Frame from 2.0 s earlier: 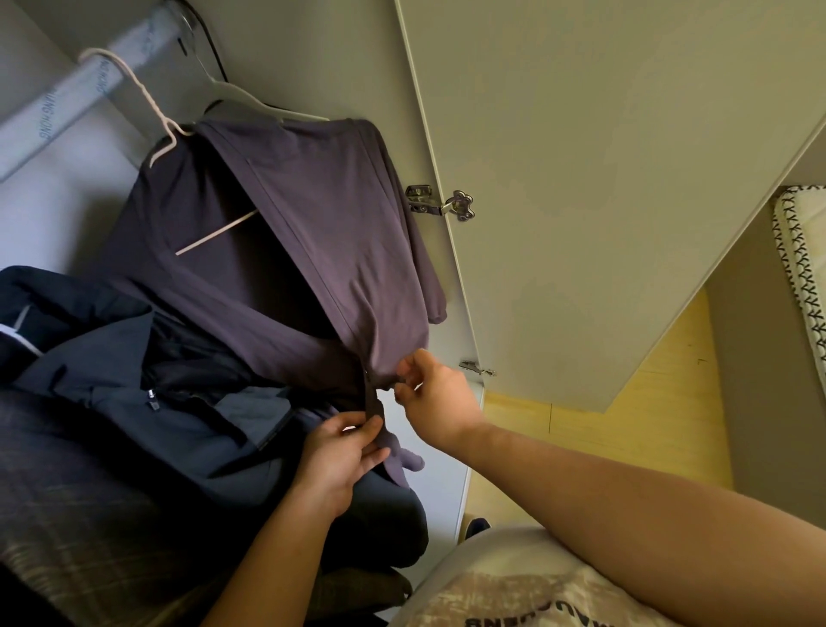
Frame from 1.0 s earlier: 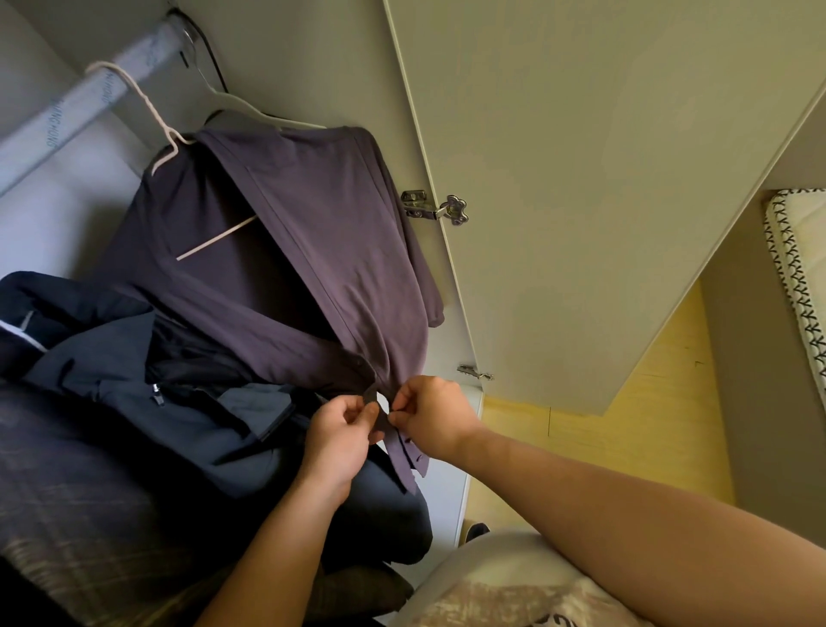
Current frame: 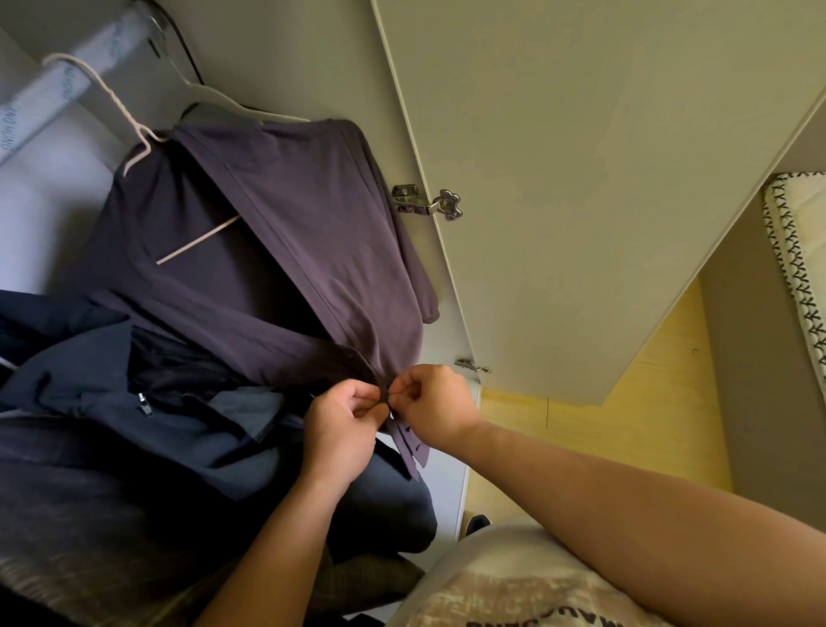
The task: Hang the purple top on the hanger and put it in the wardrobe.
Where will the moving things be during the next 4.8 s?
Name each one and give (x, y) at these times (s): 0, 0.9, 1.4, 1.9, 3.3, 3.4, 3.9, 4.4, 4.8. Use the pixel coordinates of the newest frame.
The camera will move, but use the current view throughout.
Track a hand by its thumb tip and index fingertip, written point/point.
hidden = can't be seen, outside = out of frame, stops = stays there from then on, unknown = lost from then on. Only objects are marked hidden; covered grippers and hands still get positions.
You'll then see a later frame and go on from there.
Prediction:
left hand: (383, 409)/(382, 394) (378, 411)/(375, 401) (377, 411)/(367, 403) (380, 413)/(379, 401) (385, 394)/(375, 382) (385, 401)/(381, 392) (396, 409)/(376, 407) (376, 404)/(369, 401) (368, 399)/(387, 408)
right hand: (399, 397)/(390, 399) (385, 410)/(382, 395) (402, 402)/(384, 399) (408, 409)/(388, 410) (385, 394)/(387, 401) (388, 393)/(387, 395) (388, 367)/(376, 380) (436, 342)/(427, 353) (425, 371)/(429, 377)

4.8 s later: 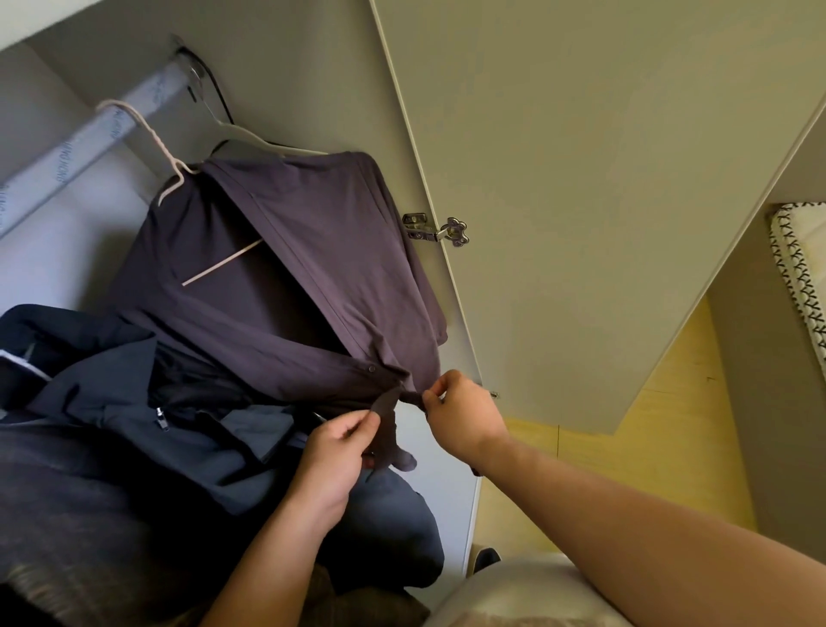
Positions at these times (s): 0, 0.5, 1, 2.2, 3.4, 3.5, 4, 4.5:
left hand: (376, 417)/(394, 426) (373, 444)/(382, 416) (358, 424)/(369, 411) (367, 422)/(373, 426) (389, 450)/(392, 448) (387, 447)/(391, 443) (381, 437)/(391, 446) (388, 429)/(397, 428)
right hand: (432, 390)/(435, 396) (412, 416)/(408, 424) (416, 399)/(411, 411) (418, 399)/(414, 403) (416, 449)/(407, 451) (417, 445)/(407, 448) (411, 443)/(407, 453) (395, 453)/(386, 439)

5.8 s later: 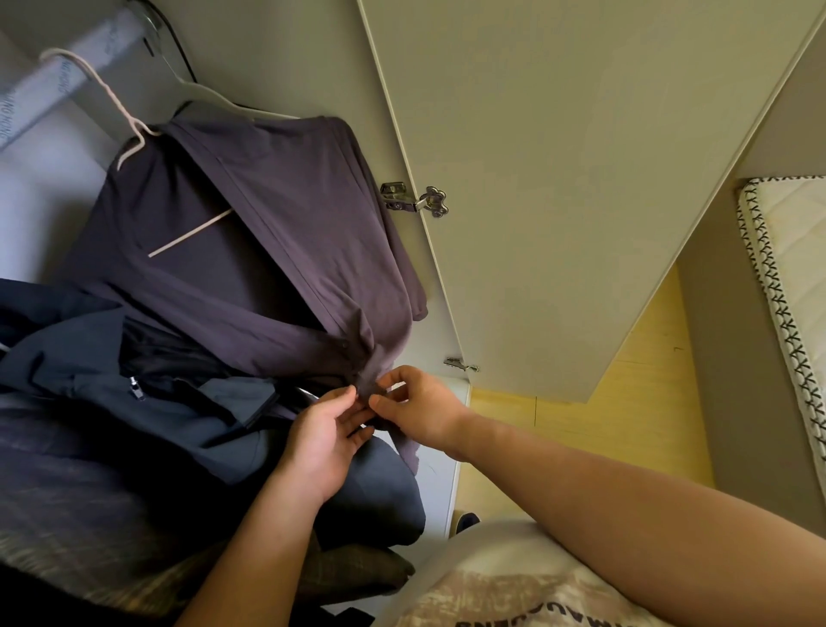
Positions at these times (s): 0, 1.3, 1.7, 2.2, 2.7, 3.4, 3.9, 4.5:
left hand: (354, 389)/(368, 387) (369, 427)/(370, 416) (357, 414)/(354, 411) (368, 427)/(361, 412) (379, 427)/(386, 431) (368, 414)/(374, 416) (376, 417)/(379, 418) (373, 405)/(381, 401)
right hand: (369, 398)/(378, 389) (403, 383)/(404, 377) (402, 386)/(397, 380) (408, 397)/(396, 393) (416, 424)/(397, 418) (397, 427)/(386, 420) (397, 416)/(387, 417) (381, 419)/(387, 411)

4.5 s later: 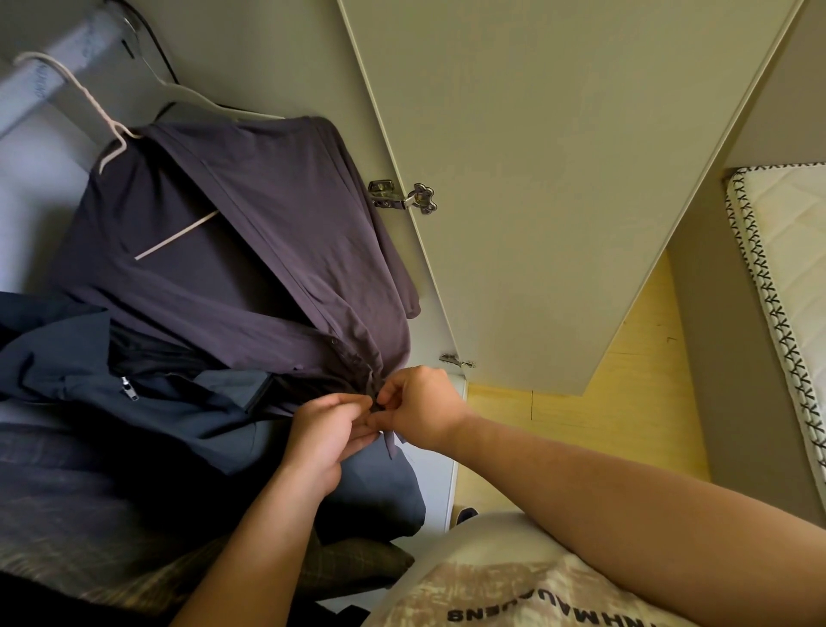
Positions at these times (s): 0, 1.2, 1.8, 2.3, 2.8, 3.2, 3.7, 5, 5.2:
purple cardigan top: (259, 262) (259, 262) (259, 262) (258, 261) (259, 263) (259, 262) (259, 261) (269, 240) (261, 231)
left hand: (365, 404)/(373, 399) (377, 406)/(380, 395) (374, 395)/(365, 386) (370, 395)/(359, 391) (367, 394)/(358, 390) (369, 393)/(361, 394) (377, 401)/(372, 389) (247, 216)/(237, 207) (206, 189)/(188, 189)
right hand: (373, 417)/(380, 409) (397, 401)/(381, 405) (402, 386)/(390, 385) (394, 393)/(386, 392) (380, 394)/(384, 394) (374, 407)/(380, 399) (393, 393)/(380, 397) (379, 237)/(371, 235) (351, 191)/(338, 187)

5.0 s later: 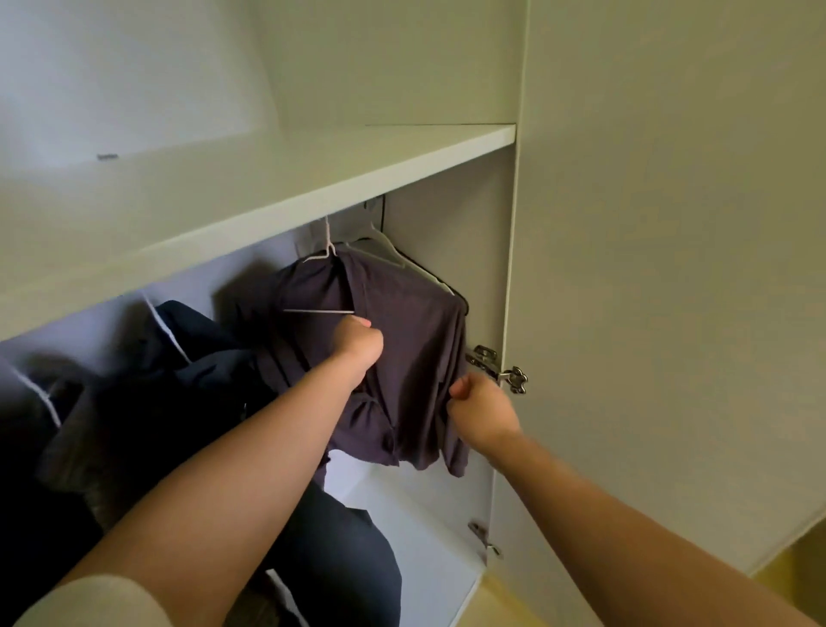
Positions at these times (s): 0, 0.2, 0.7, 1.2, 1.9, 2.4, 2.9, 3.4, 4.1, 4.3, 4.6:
purple cardigan top: (381, 362) (378, 350) (379, 360) (382, 357) (392, 366) (377, 360) (360, 369) (369, 345) (336, 361) (354, 364) (381, 374)
pale pink wire hanger: (329, 253) (329, 253) (331, 256) (333, 258) (332, 257) (322, 265) (331, 260) (335, 255) (322, 260) (333, 255) (387, 262)
left hand: (375, 335)/(372, 324) (360, 304)/(348, 297) (368, 296)/(364, 309) (356, 256)/(357, 271) (364, 269)/(359, 267) (356, 289)/(350, 284) (291, 310)/(288, 297) (293, 313)/(286, 285) (278, 308)/(286, 298) (274, 303)/(265, 293) (293, 292)/(291, 277)
right hand: (462, 404)/(457, 400) (459, 356)/(450, 349) (445, 308)/(449, 301) (452, 321)/(451, 321) (442, 325)/(450, 321) (421, 324)/(426, 334) (407, 320)/(402, 299) (320, 342)/(323, 314) (335, 268)/(332, 263) (341, 255)/(335, 253) (393, 271)/(390, 266)

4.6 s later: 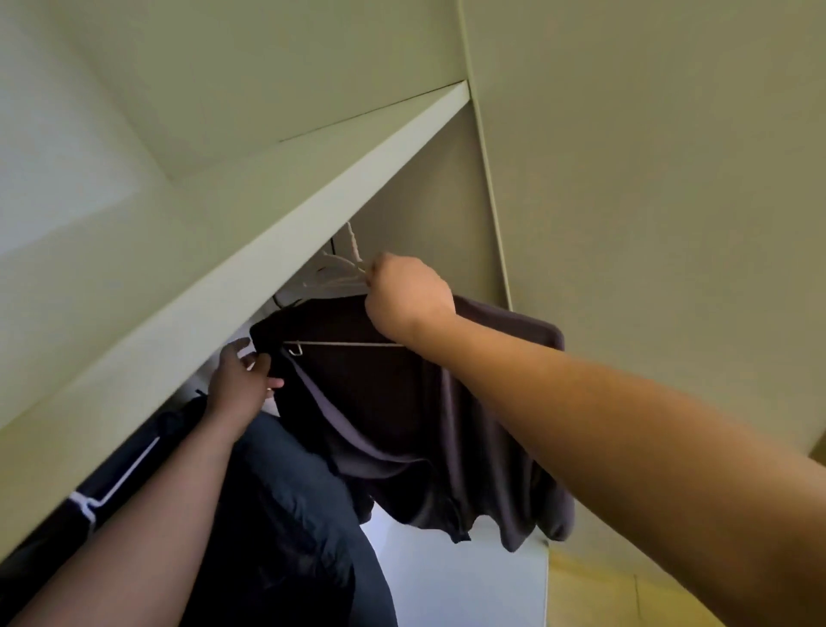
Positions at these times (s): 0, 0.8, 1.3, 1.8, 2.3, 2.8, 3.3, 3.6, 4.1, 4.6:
purple cardigan top: (419, 407) (660, 464) (710, 485) (770, 470) (763, 465) (757, 459) (777, 462) (767, 458) (739, 475) (755, 473)
pale pink wire hanger: (366, 282) (692, 281) (803, 266) (792, 243) (809, 222) (791, 216) (775, 223) (762, 226) (753, 229) (771, 225)
left hand: (263, 358)/(251, 343) (463, 365)/(478, 364) (526, 339)/(524, 346) (568, 332)/(575, 340) (519, 366)/(490, 357) (524, 333)/(523, 342) (513, 319)/(510, 315) (489, 281)/(497, 279) (582, 243)/(581, 248) (537, 303)/(552, 267)
right hand: (387, 287)/(378, 283) (710, 265)/(698, 289) (824, 246)/(815, 281) outside/(807, 254) outside/(817, 227) outside/(804, 223) (814, 206)/(785, 229) (800, 209)/(775, 229) (794, 225)/(764, 234) (812, 205)/(779, 228)

